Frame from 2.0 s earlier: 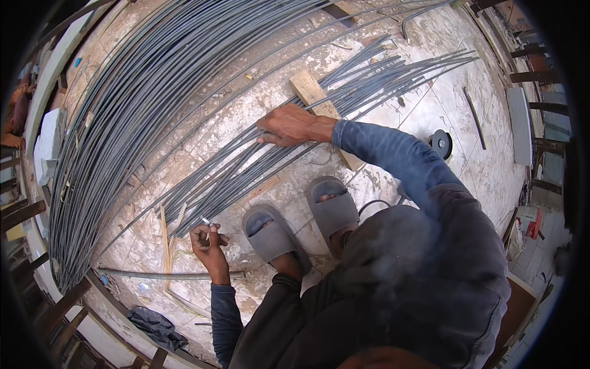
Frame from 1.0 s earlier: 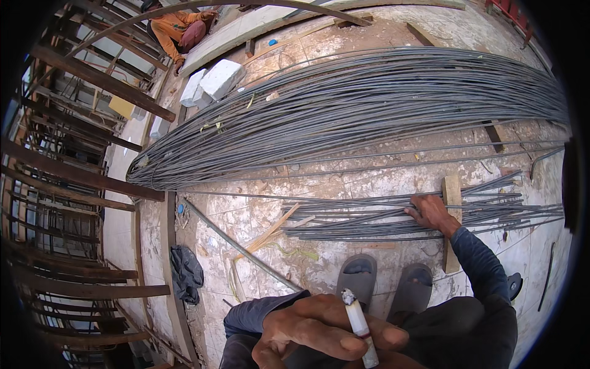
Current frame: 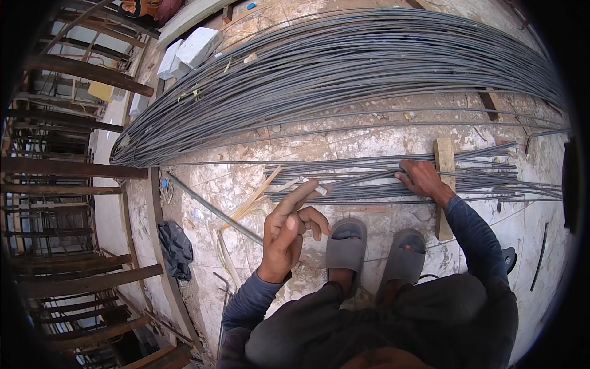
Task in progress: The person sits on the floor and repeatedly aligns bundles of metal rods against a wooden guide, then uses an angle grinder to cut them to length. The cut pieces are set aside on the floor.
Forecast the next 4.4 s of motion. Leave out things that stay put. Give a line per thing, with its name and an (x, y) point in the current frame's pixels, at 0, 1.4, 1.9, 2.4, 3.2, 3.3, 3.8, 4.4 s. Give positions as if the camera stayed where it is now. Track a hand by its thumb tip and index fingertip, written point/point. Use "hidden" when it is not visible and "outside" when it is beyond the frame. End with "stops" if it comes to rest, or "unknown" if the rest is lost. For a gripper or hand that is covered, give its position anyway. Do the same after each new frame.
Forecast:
long bent steel rod: (263, 163) (263, 163) (263, 163) (263, 163) (263, 163) (263, 163) (264, 170) (304, 160)
left hand: (294, 225)/(314, 191) (369, 297)/(375, 242) (316, 162)/(318, 126) (318, 176)/(312, 167) (325, 180)/(319, 170) (326, 181)/(320, 170) (326, 180)/(321, 170) (279, 159)/(266, 160)

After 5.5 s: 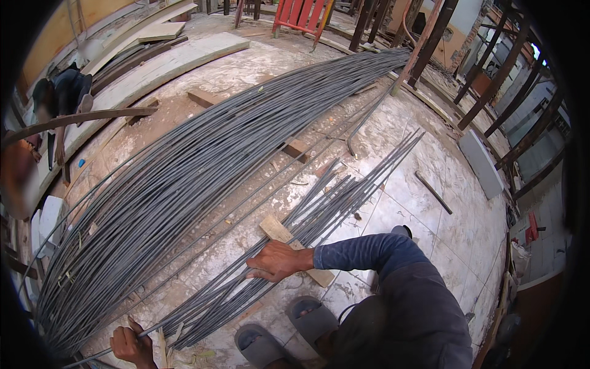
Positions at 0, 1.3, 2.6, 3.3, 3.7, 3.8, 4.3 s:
long bent steel rod: (189, 303) (196, 294) (218, 345) (180, 293) (200, 290) (213, 284) (205, 319)
left hand: (125, 319)/(131, 337) (144, 333)/(144, 347) outside (113, 307)/(114, 323) (132, 312)/(139, 329) (142, 314)/(147, 330) (143, 332)/(142, 343)
right hand: (248, 279)/(260, 268) (266, 257)/(282, 243) (302, 225)/(315, 203) (241, 268)/(255, 257) (272, 238)/(285, 227) (273, 232)/(286, 221) (272, 279)/(281, 268)

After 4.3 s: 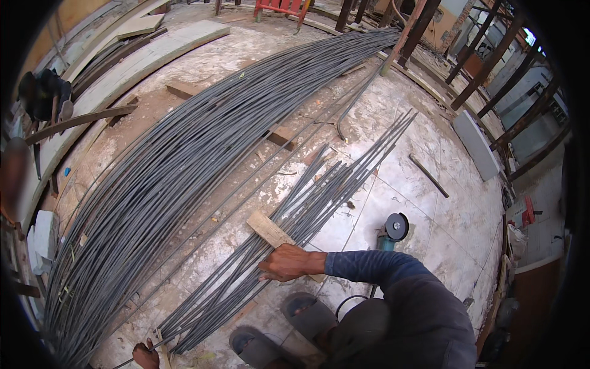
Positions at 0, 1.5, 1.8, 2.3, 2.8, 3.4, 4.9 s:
long bent steel rod: (203, 318) (169, 312) (182, 308) (187, 304) (201, 280) (184, 295) (157, 265)
left hand: (144, 340)/(144, 351) (130, 267)/(127, 266) (116, 225)/(107, 218) (153, 250)/(141, 238) (190, 288)/(184, 281) (173, 265)/(169, 262) (137, 290)/(131, 305)
right hand: (263, 279)/(272, 267) (248, 275)/(249, 270) (244, 277)/(250, 270) (240, 276)/(251, 267) (231, 263)/(243, 255) (232, 264)/(249, 255) (257, 271)/(256, 258)

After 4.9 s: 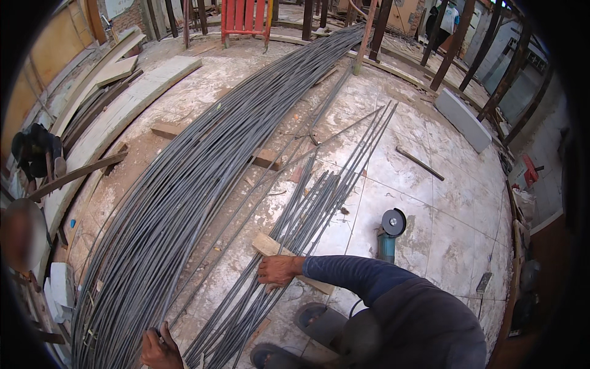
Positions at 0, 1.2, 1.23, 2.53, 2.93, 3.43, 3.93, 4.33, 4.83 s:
long bent steel rod: (173, 297) (84, 261) (82, 249) (101, 244) (134, 259) (84, 219) (56, 188) (86, 214) (133, 274)
left hand: (158, 321)/(154, 335) (85, 265)/(75, 278) (83, 254)/(71, 267) (109, 244)/(102, 254) (138, 264)/(130, 273) (79, 226)/(73, 240) (50, 205)/(40, 211) (78, 224)/(72, 229) (135, 286)/(134, 279)
right hand: (269, 290)/(266, 278) (244, 286)/(247, 279) (239, 283)/(243, 277) (223, 267)/(222, 262) (246, 289)/(241, 280) (179, 171)/(177, 140) (174, 127)/(177, 95) (196, 257)/(198, 239) (199, 258)/(200, 234)

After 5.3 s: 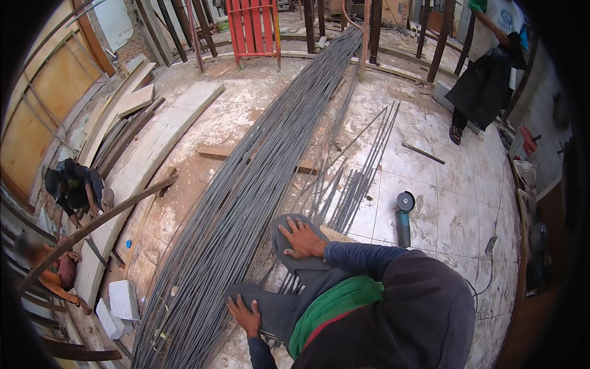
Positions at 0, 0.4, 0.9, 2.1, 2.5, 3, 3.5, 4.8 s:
left hand: (253, 301)/(238, 296) (260, 300)/(240, 296) (286, 334)/(276, 320) (288, 327)/(278, 317) (289, 326)/(279, 316) (294, 327)/(282, 315) (296, 324)/(285, 311) (236, 317)/(235, 315)

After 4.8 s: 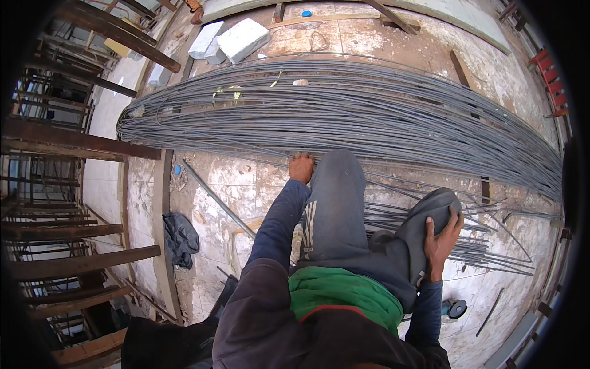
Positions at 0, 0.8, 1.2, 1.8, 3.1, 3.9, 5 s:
long bent steel rod: hidden (286, 89) (271, 99) (378, 173) (398, 110) (379, 47) (311, 40)
left hand: (309, 163)/(310, 160) (288, 101)/(294, 95) (270, 106)/(272, 101) (265, 143)/(265, 140) (335, 123)/(325, 110) (355, 185)/(353, 177) (365, 188)/(358, 179)
right hand: (432, 218)/(454, 205) (432, 232)/(455, 223) (443, 210)/(462, 206) (450, 220)/(467, 219) (459, 113)/(480, 125) (428, 57)/(443, 58) (399, 98)/(406, 95)

